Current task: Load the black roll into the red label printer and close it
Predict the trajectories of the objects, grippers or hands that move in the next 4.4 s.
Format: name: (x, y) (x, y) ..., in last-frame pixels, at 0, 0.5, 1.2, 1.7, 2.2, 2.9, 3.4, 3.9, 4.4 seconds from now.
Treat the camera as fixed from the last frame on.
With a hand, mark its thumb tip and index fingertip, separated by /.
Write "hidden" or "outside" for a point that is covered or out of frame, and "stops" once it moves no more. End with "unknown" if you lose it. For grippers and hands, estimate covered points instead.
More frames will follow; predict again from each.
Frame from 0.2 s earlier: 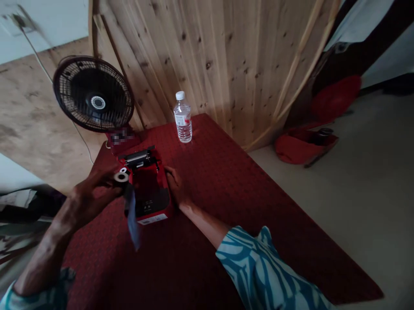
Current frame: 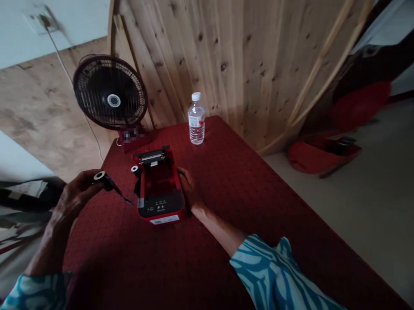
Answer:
black roll with white core: (103, 180) (121, 184) hidden hidden (121, 183) stops
black roll with white core: (136, 171) (136, 171) (134, 173) (101, 176) (160, 182) (160, 189) (161, 189) (157, 189) hidden
left hand: (108, 182)/(104, 174) (125, 184)/(120, 180) (133, 174)/(133, 171) (104, 181)/(108, 173) (159, 186)/(163, 177) (156, 189)/(160, 186) (156, 193)/(159, 197) (157, 212)/(162, 209) (159, 220)/(163, 210)

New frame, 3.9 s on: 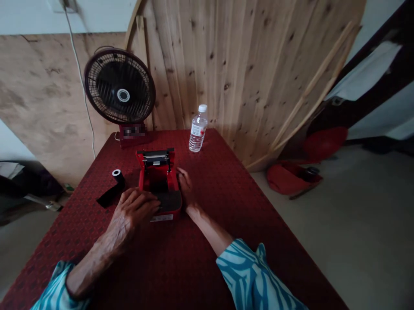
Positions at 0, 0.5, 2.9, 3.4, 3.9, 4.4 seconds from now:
black roll with white core: (158, 186) hidden (160, 185) (155, 181) (153, 178) (122, 158)
right hand: (181, 172)/(176, 167) (180, 169)/(173, 176) (179, 178)/(175, 173) (178, 178)/(173, 171) stops

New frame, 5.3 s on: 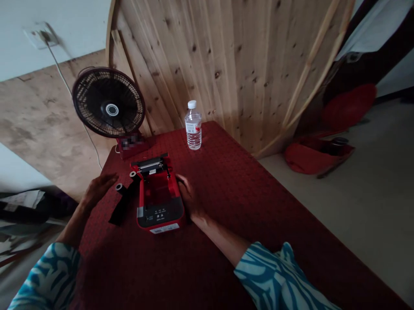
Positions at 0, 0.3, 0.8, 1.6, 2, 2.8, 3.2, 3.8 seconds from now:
red and black label printer: (160, 198) (161, 198) (161, 198) (157, 198) (158, 197) (167, 198) (153, 205) (161, 202)
black roll with white core: (122, 190) (122, 191) (107, 199) (155, 191) (161, 195) (154, 198) hidden hidden
left hand: (121, 179)/(120, 175) (124, 195)/(123, 189) (110, 204)/(111, 192) (160, 193)/(165, 193) (158, 221)/(156, 203) (155, 229)/(164, 225) (153, 231)/(161, 226) (149, 224)/(146, 206)

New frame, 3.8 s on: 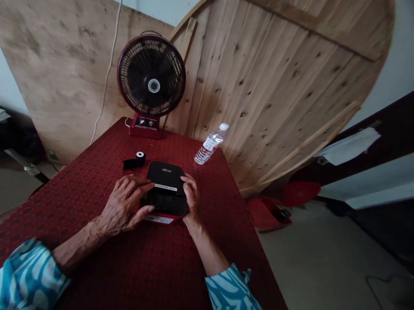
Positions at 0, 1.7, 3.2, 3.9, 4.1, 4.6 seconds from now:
black roll with white core: hidden (163, 187) (123, 150) (120, 153) (122, 155) (123, 154)
left hand: (151, 205)/(155, 188) (145, 192)/(150, 174) (127, 160)/(131, 150) (120, 156)/(118, 151) (120, 156)/(122, 152) (138, 158)/(142, 154)

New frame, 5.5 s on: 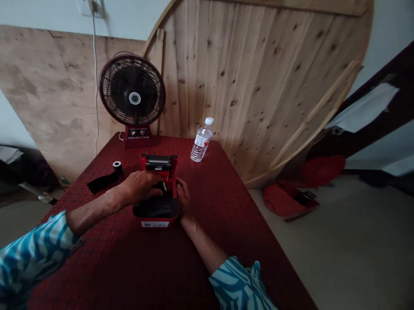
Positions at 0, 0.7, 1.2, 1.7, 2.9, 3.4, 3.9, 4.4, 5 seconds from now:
left hand: (159, 191)/(164, 185) (152, 196)/(156, 194) (155, 195)/(156, 200) (152, 220)/(159, 214) (135, 203)/(144, 197) (140, 201)/(140, 186) (139, 199)/(141, 185) (138, 199)/(139, 185) (156, 187)/(162, 187)
right hand: (178, 185)/(174, 179) (178, 184)/(174, 178) (178, 184)/(174, 178) (184, 168)/(180, 161) (179, 188)/(175, 180) (180, 185)/(176, 180) (180, 185)/(175, 179) stops

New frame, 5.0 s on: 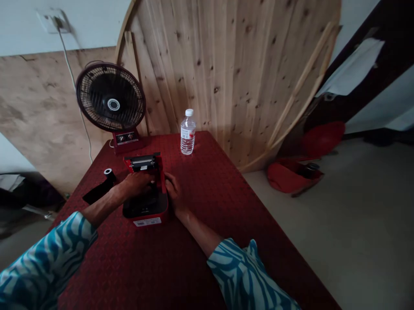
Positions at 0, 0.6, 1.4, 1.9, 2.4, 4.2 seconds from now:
black roll with white core: (148, 183) (120, 173) (126, 174) stops
black roll with white core: (109, 175) (109, 175) (109, 175) (110, 176) (141, 187) hidden
left hand: (148, 188)/(154, 187) (122, 179)/(128, 167) (113, 165)/(114, 163) (111, 179)/(113, 175) (144, 194)/(149, 179) (134, 215)/(141, 212)

